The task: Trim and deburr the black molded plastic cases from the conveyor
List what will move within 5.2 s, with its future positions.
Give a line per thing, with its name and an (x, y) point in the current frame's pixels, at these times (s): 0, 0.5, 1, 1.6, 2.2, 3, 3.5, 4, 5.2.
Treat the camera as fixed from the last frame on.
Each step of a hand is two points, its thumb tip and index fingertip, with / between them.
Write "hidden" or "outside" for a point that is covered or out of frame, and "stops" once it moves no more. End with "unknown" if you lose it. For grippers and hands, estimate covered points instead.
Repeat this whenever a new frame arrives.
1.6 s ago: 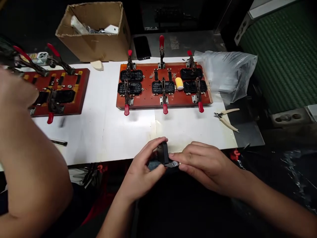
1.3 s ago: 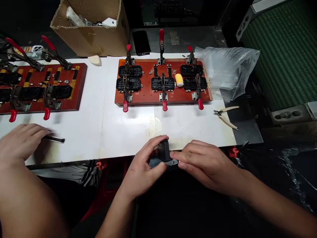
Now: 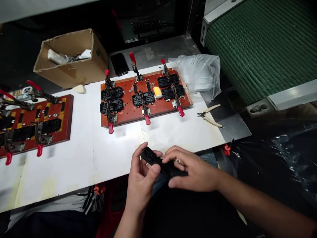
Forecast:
black molded plastic case: (153, 159) (166, 156) (167, 157) (174, 169) (146, 143) (147, 143) (150, 144) stops
craft knife with cream handle: (180, 163) (186, 152) (179, 163) (183, 133) (191, 131) stops
yellow-handled deburring tool: (158, 93) (158, 93) (158, 93) (158, 93) (155, 91) (157, 140) (165, 150) (158, 140) (161, 146)
left hand: (157, 164)/(147, 145) (171, 164)/(167, 142) (172, 169)/(168, 144) (178, 179)/(176, 153) (147, 147)/(136, 134) (154, 153)/(146, 135) stops
right hand: (169, 175)/(165, 161) (180, 158)/(172, 145) (185, 167)/(173, 161) (187, 134)/(180, 128) (153, 93)/(157, 91) (155, 145)/(148, 139) (160, 148)/(149, 148) (155, 142)/(147, 139) (153, 145)/(153, 143)

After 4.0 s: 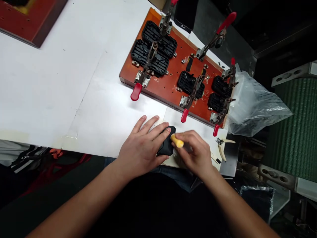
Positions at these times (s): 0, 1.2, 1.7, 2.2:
yellow-handled deburring tool: (177, 141) (176, 149) (180, 136) (178, 142)
right hand: (177, 143)/(175, 137) (173, 146)/(176, 144) (179, 142)/(180, 140) (178, 146)/(178, 144)

